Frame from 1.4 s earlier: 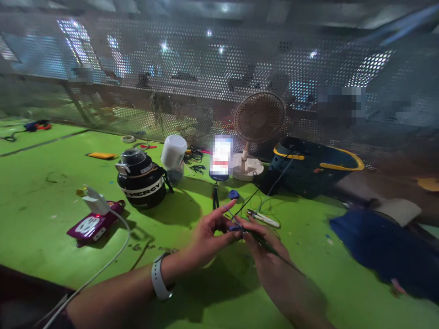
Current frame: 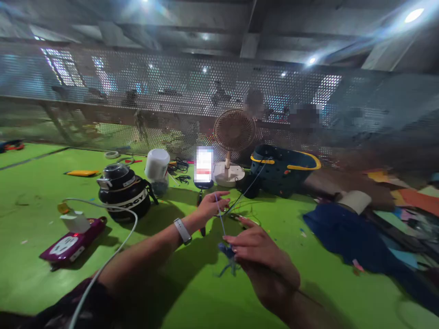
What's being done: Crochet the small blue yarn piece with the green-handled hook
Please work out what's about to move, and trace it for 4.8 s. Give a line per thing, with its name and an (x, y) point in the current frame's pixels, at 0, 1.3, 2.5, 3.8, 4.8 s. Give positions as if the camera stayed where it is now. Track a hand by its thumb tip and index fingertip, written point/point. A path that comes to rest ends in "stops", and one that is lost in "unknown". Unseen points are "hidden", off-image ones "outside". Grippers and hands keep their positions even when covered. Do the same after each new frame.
green-handled crochet hook: (269, 270) (301, 213) (301, 219) (258, 232) (245, 233)
small blue crocheted yarn piece: (228, 252) (268, 203) (265, 212) (229, 228) (222, 236)
left hand: (230, 199)/(230, 194) (217, 248)/(213, 252) (228, 198)/(238, 181) (232, 217)/(233, 208) (219, 240)/(222, 219)
right hand: (240, 255)/(235, 255) (277, 199)/(280, 198) (274, 208)/(280, 206) (234, 226)/(234, 223) (222, 231)/(224, 227)

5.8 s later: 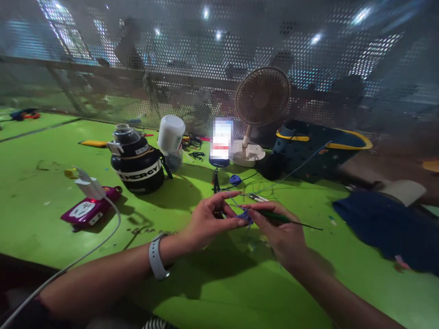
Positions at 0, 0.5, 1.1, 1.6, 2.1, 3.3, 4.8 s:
green-handled crochet hook: (277, 218) (277, 217) (276, 214) (277, 210) (280, 207) (275, 227) (282, 227)
small blue crocheted yarn piece: (246, 218) (248, 216) (249, 217) (248, 216) (244, 221) (238, 212) (235, 214)
left hand: (247, 224)/(241, 194) (242, 219)/(242, 195) (244, 222)/(242, 192) (240, 221)/(241, 190) (237, 223)/(245, 192) (235, 214)/(241, 190) (230, 212)/(241, 192)
right hand: (249, 213)/(249, 209) (250, 212)/(251, 208) (253, 212)/(254, 208) (256, 209)/(258, 206) (262, 208)/(261, 208) (250, 221)/(245, 216) (255, 223)/(252, 221)

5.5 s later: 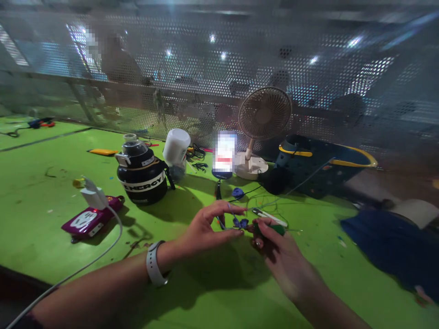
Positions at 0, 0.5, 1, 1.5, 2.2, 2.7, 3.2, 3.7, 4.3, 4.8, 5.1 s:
green-handled crochet hook: (270, 230) (270, 255) (273, 252) (276, 250) (266, 257) (286, 249) (290, 236) (282, 238) (265, 260) (265, 261) (272, 258)
small blue crocheted yarn piece: (241, 224) (242, 232) (243, 237) (246, 241) (247, 245) (238, 230) (235, 229) (242, 231) (246, 236) (245, 237) (242, 240)
left hand: (242, 236)/(246, 210) (247, 237)/(243, 211) (244, 230)/(242, 210) (246, 236)/(244, 206) (245, 241)/(246, 210) (235, 228)/(243, 201) (232, 226)/(243, 202) (246, 236)/(248, 209) (245, 237)/(244, 204) (246, 238)/(243, 202) (238, 238)/(247, 207)
right hand: (259, 224)/(257, 225) (253, 245)/(245, 236) unknown

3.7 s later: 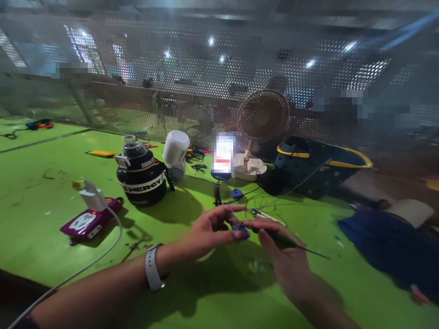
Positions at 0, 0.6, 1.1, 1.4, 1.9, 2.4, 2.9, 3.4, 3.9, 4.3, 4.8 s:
green-handled crochet hook: (280, 239) (264, 260) (264, 261) (270, 258) (282, 227) (276, 236) (270, 245) (285, 254) (288, 240) (289, 236) (289, 231)
small blue crocheted yarn piece: (241, 231) (245, 236) (244, 238) (241, 240) (235, 237) (244, 234) (246, 232) (253, 234) (249, 231) (247, 231) (246, 230)
left hand: (245, 236)/(247, 209) (244, 238)/(243, 205) (245, 238)/(242, 203) (237, 238)/(246, 208) (235, 234)/(245, 208) (245, 239)/(241, 201) (246, 240)/(238, 197) (243, 233)/(239, 197) (241, 231)/(237, 194) (240, 230)/(237, 193) (238, 229)/(235, 191)
right hand: (257, 233)/(252, 228) (254, 247)/(243, 237) (253, 246)/(242, 234) (255, 252)/(247, 242) (265, 226)/(259, 226) unknown

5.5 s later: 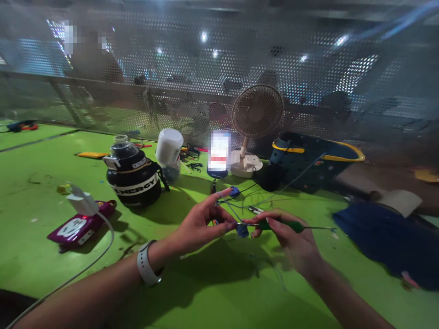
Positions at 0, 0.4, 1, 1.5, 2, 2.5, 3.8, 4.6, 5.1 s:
green-handled crochet hook: (285, 226) (284, 229) (251, 242) (248, 240) (275, 224) (265, 225) (271, 226) stops
small blue crocheted yarn piece: (242, 229) (242, 230) (231, 218) (233, 233) (237, 225) (239, 229) (239, 226) stops
left hand: (236, 227)/(232, 190) (236, 228)/(238, 196) (234, 219)/(221, 190) (233, 233)/(235, 199) (227, 225)/(232, 193) (237, 230)/(237, 201) (237, 229)/(232, 193) (239, 231)/(226, 190) (238, 227)/(228, 190)
right hand: (268, 221)/(257, 219) (265, 222)/(253, 222) (248, 249)/(230, 236) (248, 248)/(235, 244) (262, 219)/(256, 219) (257, 216)/(252, 217) (261, 219)/(254, 220) (262, 216)/(256, 216) (263, 216)/(257, 216)

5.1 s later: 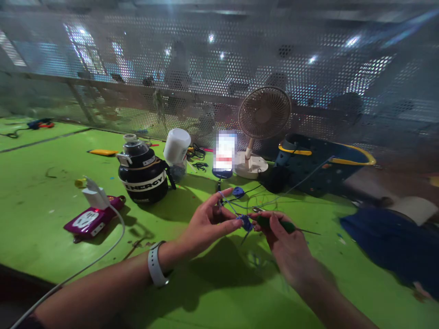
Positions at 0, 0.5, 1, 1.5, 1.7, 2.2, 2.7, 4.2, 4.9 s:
green-handled crochet hook: (278, 225) (279, 224) (280, 224) (279, 224) (280, 225) (283, 227) (288, 233) (281, 239) (281, 239)
left hand: (244, 225)/(234, 190) (240, 223)/(232, 191) (241, 223)/(233, 192) (242, 227)/(236, 193) (242, 227)/(237, 194) (239, 219)/(233, 192) (238, 215)/(230, 190) (241, 221)/(223, 188) (244, 229)/(223, 187)
right hand: (269, 216)/(262, 216) (269, 215)/(263, 215) (270, 216)/(263, 215) (270, 216)/(263, 215) (268, 218)/(261, 217) (271, 217)/(261, 215) (270, 222)/(261, 217) (256, 228)/(252, 225) (256, 230)/(253, 225)

